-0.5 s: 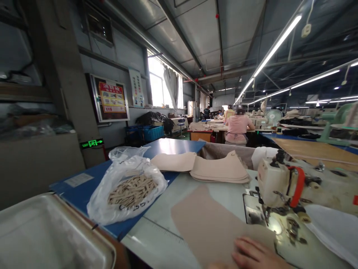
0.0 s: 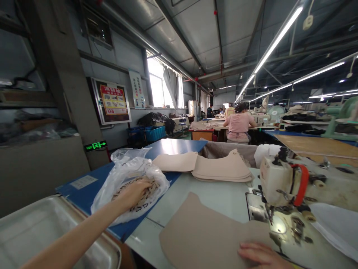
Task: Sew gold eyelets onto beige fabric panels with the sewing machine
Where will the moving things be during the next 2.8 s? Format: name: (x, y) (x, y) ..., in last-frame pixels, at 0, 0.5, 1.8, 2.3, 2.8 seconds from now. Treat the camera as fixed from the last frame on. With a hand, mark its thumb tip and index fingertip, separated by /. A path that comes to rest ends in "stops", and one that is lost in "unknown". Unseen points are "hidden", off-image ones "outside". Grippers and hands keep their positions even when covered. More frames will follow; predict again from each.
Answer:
beige fabric panel: (214, 230) (210, 230) hidden hidden (263, 228)
left hand: (146, 188)/(154, 188) (158, 181)/(160, 181) unknown

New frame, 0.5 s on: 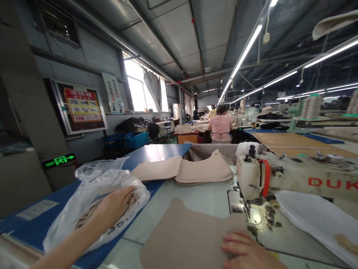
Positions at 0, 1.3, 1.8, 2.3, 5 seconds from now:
beige fabric panel: (190, 239) hidden hidden (239, 228) hidden
right hand: outside/(224, 268) (334, 224)/(335, 230) (329, 224)/(326, 228) (329, 216)/(315, 213) unknown

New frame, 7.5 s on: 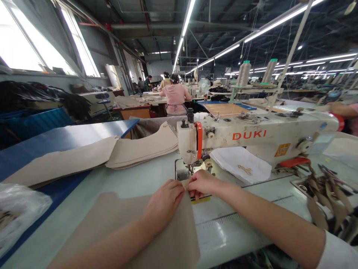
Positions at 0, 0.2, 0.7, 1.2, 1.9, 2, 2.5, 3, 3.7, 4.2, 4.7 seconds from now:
beige fabric panel: (131, 228) (132, 227) (133, 224) (134, 220) (135, 218) (134, 218) (133, 220) (145, 207) (148, 195) (146, 200) (147, 202)
left hand: (182, 191)/(186, 197) (184, 191)/(187, 198) (184, 190)/(187, 196) (185, 190)/(187, 196) (188, 189)/(188, 196) (188, 189)/(188, 196) (185, 191)/(190, 195) (190, 181)/(194, 184) (191, 174)/(194, 177) (190, 176)/(195, 176) (188, 179)/(193, 177)
right hand: (187, 190)/(189, 193) (188, 190)/(190, 192) (201, 205)/(196, 207) (189, 211)/(189, 210) (189, 210)/(189, 210) (190, 209)/(189, 209) (191, 204)/(190, 203) (195, 193)/(194, 193) (196, 185)/(194, 185) (196, 186)/(194, 186) (196, 190)/(196, 190)

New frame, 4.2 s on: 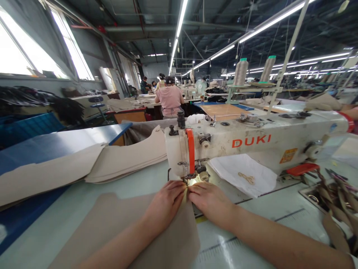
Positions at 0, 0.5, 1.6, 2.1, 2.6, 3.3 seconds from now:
beige fabric panel: (129, 228) (129, 231) (128, 237) outside (113, 198) (129, 153)
left hand: (184, 192)/(190, 191) (182, 195)/(188, 191) (184, 190)/(189, 191) (168, 222)/(180, 209) unknown
right hand: (191, 202)/(190, 202) (192, 208)/(191, 206) (193, 203)/(190, 202) (181, 225)/(182, 225) (183, 227)/(187, 229) (183, 219)/(186, 225)

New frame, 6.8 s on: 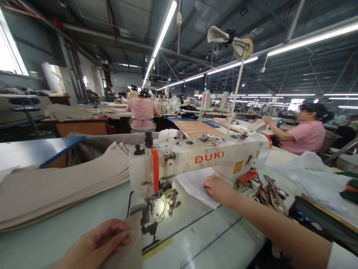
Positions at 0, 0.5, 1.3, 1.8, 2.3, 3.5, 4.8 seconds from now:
beige fabric panel: (124, 253) outside outside stops
small gold eyelet ring: hidden hidden (169, 226) (134, 234) (138, 230) (132, 241) (131, 243)
right hand: (208, 187)/(206, 190) (208, 185)/(204, 189) (167, 226)/(168, 226) (133, 240)/(137, 232) (138, 233)/(139, 229) (132, 240)/(138, 240) (141, 243)/(141, 248)

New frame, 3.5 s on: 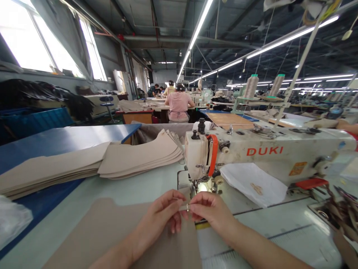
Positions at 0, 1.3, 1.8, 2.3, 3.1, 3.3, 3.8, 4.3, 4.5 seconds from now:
beige fabric panel: (123, 234) (123, 234) (123, 234) (123, 234) (120, 248) (119, 254) (122, 263) (124, 258) (125, 258)
left hand: (185, 202)/(185, 203) (184, 217)/(180, 215) (187, 213)/(181, 210) (183, 214)/(181, 213) (180, 228)/(182, 205) (179, 228)/(181, 206) (186, 212)/(189, 222) (185, 212)/(190, 219) (187, 212)/(191, 219)
right hand: (188, 207)/(191, 209) (193, 212)/(194, 216) (191, 212)/(193, 216) (192, 212)/(189, 215) (192, 210)/(192, 212) (187, 213)/(190, 214) (192, 210)/(191, 214) (197, 216)/(196, 220) (197, 217)/(197, 220)

